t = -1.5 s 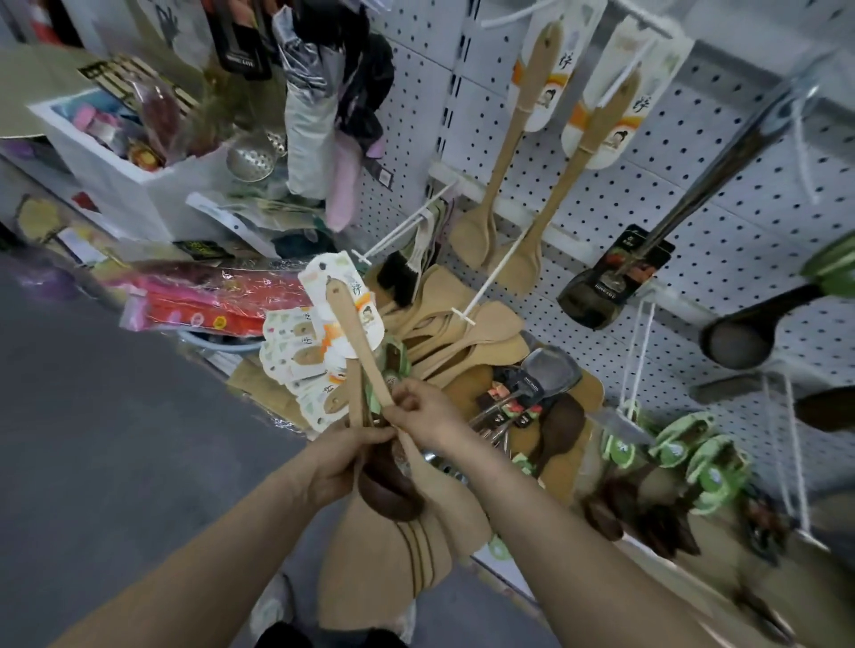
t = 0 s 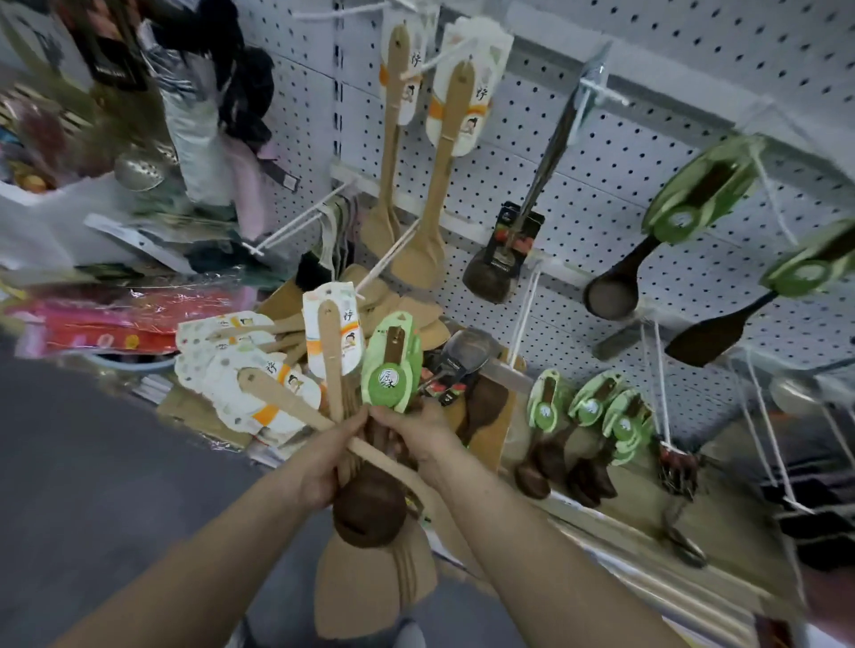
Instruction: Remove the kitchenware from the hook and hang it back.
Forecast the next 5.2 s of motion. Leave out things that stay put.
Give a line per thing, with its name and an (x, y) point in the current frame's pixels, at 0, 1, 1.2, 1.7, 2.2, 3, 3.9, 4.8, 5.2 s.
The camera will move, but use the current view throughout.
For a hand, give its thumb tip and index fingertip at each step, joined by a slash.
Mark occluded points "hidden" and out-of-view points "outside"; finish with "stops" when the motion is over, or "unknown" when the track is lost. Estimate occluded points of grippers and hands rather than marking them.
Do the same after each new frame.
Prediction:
dark wooden ladle with green card: (381, 434) (556, 417) (552, 413) (535, 414) stops
bunch of carded wooden spatulas: (347, 468) (465, 475) (470, 453) (476, 455) (427, 439) (251, 428) (305, 348) (281, 320) (275, 321)
left hand: (373, 409)/(390, 427) (470, 428)/(467, 447) (491, 426)/(475, 427) (496, 432)/(489, 433) (431, 399)/(434, 419) (240, 386)/(265, 391) (275, 360)/(283, 358) (262, 325)/(264, 322) (252, 340)/(267, 330)
right hand: (366, 413)/(383, 406) (542, 406)/(568, 400) (543, 399)/(574, 396) (523, 439)/(521, 433) (446, 447)/(442, 439) (247, 451)/(268, 407) (342, 351)/(339, 347) (348, 355)/(328, 306) (339, 395)/(338, 345)

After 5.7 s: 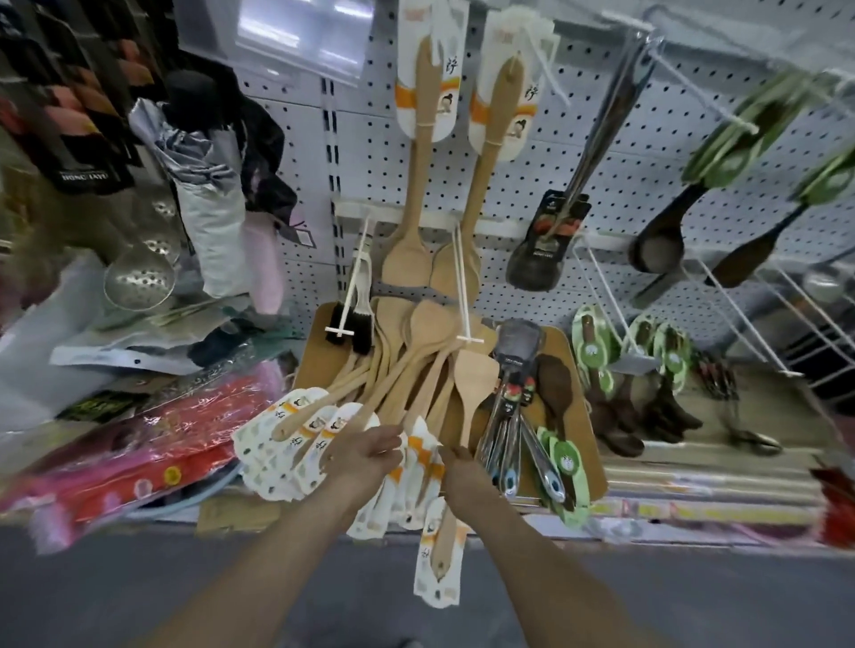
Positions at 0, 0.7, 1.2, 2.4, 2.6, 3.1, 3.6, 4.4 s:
carded wooden spatula: (460, 461) (458, 464) (414, 430) (352, 351) (374, 305) (412, 256) (412, 217) (406, 192)
left hand: (396, 455)/(401, 432) (403, 450)/(408, 428) (391, 456)/(389, 461) (358, 233)/(369, 216) (385, 155)/(400, 150) (400, 101)/(408, 113) (410, 78)/(415, 75) (344, 233)/(345, 206)
right hand: (458, 478)/(442, 445) (448, 439)/(455, 435) (414, 416)/(405, 428) (428, 157)/(413, 156) (463, 122)/(444, 124) (462, 94)/(450, 105) (452, 74)/(445, 75) (391, 271)/(376, 251)

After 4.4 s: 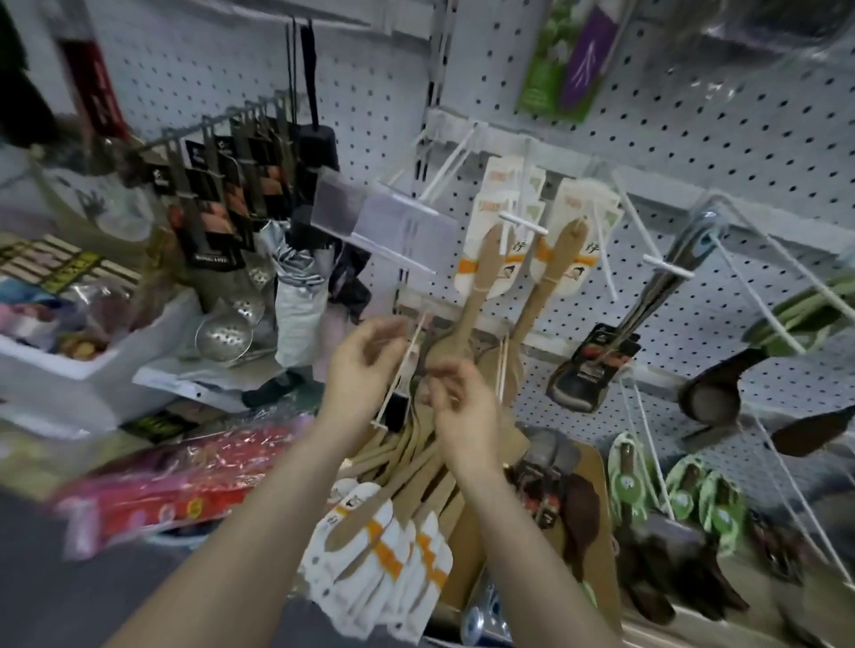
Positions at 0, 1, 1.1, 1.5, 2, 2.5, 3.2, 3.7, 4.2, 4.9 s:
bunch of carded wooden spatulas: (407, 494) (400, 489) (403, 490) (402, 493) (427, 506) (453, 596) (375, 587) (356, 580) (341, 606) (324, 601)
left hand: (401, 344)/(408, 322) (388, 479)/(390, 484) (397, 480)/(388, 500) (395, 484)/(399, 478) (397, 505)/(402, 487) (425, 598)/(466, 543) (398, 608)/(408, 596) outside/(398, 576) outside/(392, 582) (357, 587)/(367, 558)
right hand: (435, 383)/(425, 367) (423, 481)/(425, 482) (419, 476)/(419, 485) (388, 471)/(404, 485) (408, 508)/(421, 505) (428, 601)/(452, 587) (438, 549)/(401, 468) (351, 541)/(355, 530) (419, 504)/(434, 487) (417, 477)/(433, 459)

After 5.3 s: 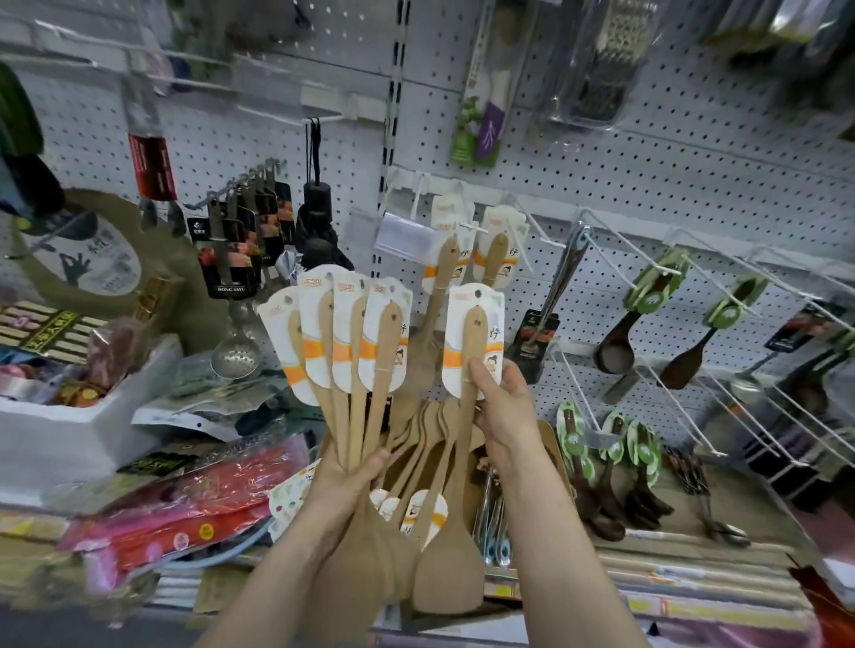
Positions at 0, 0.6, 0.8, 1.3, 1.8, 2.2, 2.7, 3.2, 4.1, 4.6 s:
bunch of carded wooden spatulas: (350, 461) (342, 417) (342, 412) (350, 404) (343, 418) (355, 423) (390, 433) (346, 423) (309, 422) (292, 420)
carded wooden spatula: (462, 448) (465, 372) (455, 360) (449, 341) (438, 350) (438, 313) (451, 255) (451, 255) hidden hidden
carded wooden spatula: (370, 441) (363, 395) (364, 383) (370, 376) (365, 383) (378, 389) (427, 405) (433, 418) (436, 396) (429, 333)
carded wooden spatula: hidden hidden hidden hidden hidden hidden hidden (365, 384) (330, 379) (312, 375)
left hand: (389, 451)/(377, 435) (381, 412)/(365, 399) (379, 405)/(366, 392) (387, 396)/(371, 389) (384, 408)/(367, 408) (397, 418)/(378, 413) (419, 425)/(405, 440) (374, 405)/(369, 420) (348, 406)/(340, 414) (322, 412)/(321, 411)
right hand: (472, 362)/(471, 358) (460, 325)/(462, 319) (456, 336)/(459, 329) (451, 311)/(453, 304) (449, 292)/(450, 287) (447, 281)/(453, 285) (459, 299)/(471, 295) (468, 297)/(459, 295) (466, 240)/(455, 247) (467, 239)/(463, 257)

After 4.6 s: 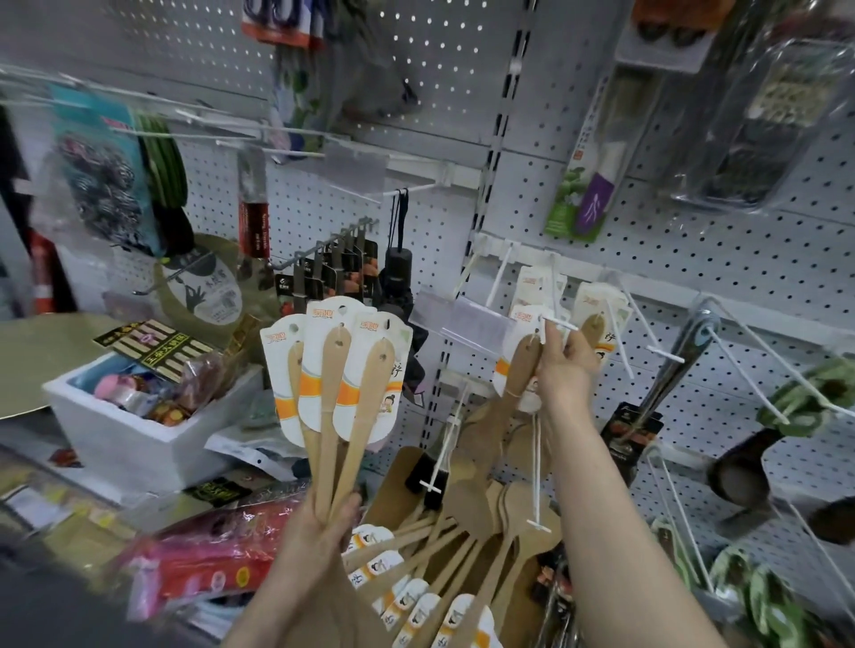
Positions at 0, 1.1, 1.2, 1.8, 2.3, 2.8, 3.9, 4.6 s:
bunch of carded wooden spatulas: (329, 501) (400, 534) (401, 530) (349, 506) (335, 492) (389, 510) (399, 517) (347, 482)
carded wooden spatula: (494, 430) (526, 358) (526, 358) hidden hidden hidden hidden hidden
carded wooden spatula: (351, 468) (423, 539) (427, 534) (498, 517) (505, 447) (523, 359) (523, 359) hidden
carded wooden spatula: hidden hidden hidden hidden hidden (405, 484) (435, 508) (502, 493)
carded wooden spatula: hidden hidden hidden hidden hidden hidden (397, 497) (343, 462)
left hand: (361, 498)/(361, 496) (414, 513)/(427, 551) (407, 514)/(429, 552) (351, 473)/(379, 496) (335, 477)/(363, 503) (399, 495)/(414, 521) (416, 489)/(430, 495) (357, 462)/(376, 465)
right hand: (553, 323)/(546, 345) (487, 397)/(494, 381) (497, 395)/(500, 380) (545, 359)/(540, 354) (544, 334)/(547, 335) (496, 366)/(483, 373) (519, 381)/(525, 382) (554, 340)/(548, 350)

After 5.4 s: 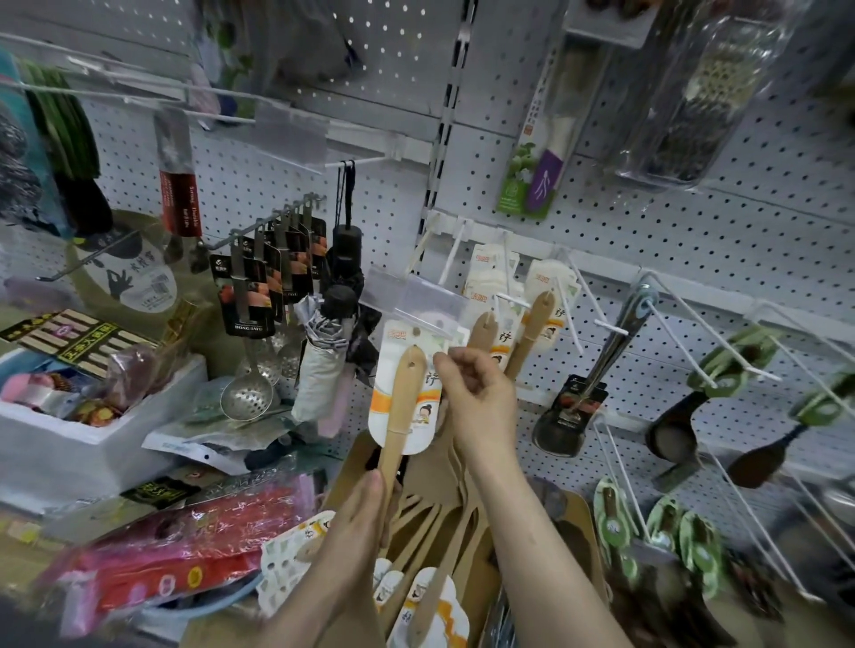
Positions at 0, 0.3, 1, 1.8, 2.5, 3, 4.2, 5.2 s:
bunch of carded wooden spatulas: (382, 501) (387, 505) (313, 479) (310, 475) (382, 507) (374, 499) (336, 476) (401, 494)
carded wooden spatula: (386, 481) (399, 489) (445, 469) (423, 393) (470, 337) (470, 337) (470, 337) hidden
carded wooden spatula: hidden hidden (314, 459) (312, 454) (387, 495) (400, 497) (446, 434) (484, 343)
left hand: (378, 471)/(403, 491) (384, 474)/(390, 467) (314, 456)/(334, 461) (312, 462)/(335, 473) (373, 484)/(403, 510) (386, 487)/(400, 491) (347, 469)/(357, 483) (397, 484)/(409, 518)
right hand: (438, 355)/(440, 355) (452, 362)/(452, 384) (505, 335)/(500, 344) (497, 331)/(492, 324) (430, 380)/(454, 364) (463, 379)/(455, 383) (504, 325)/(497, 335) (466, 354)/(468, 348)

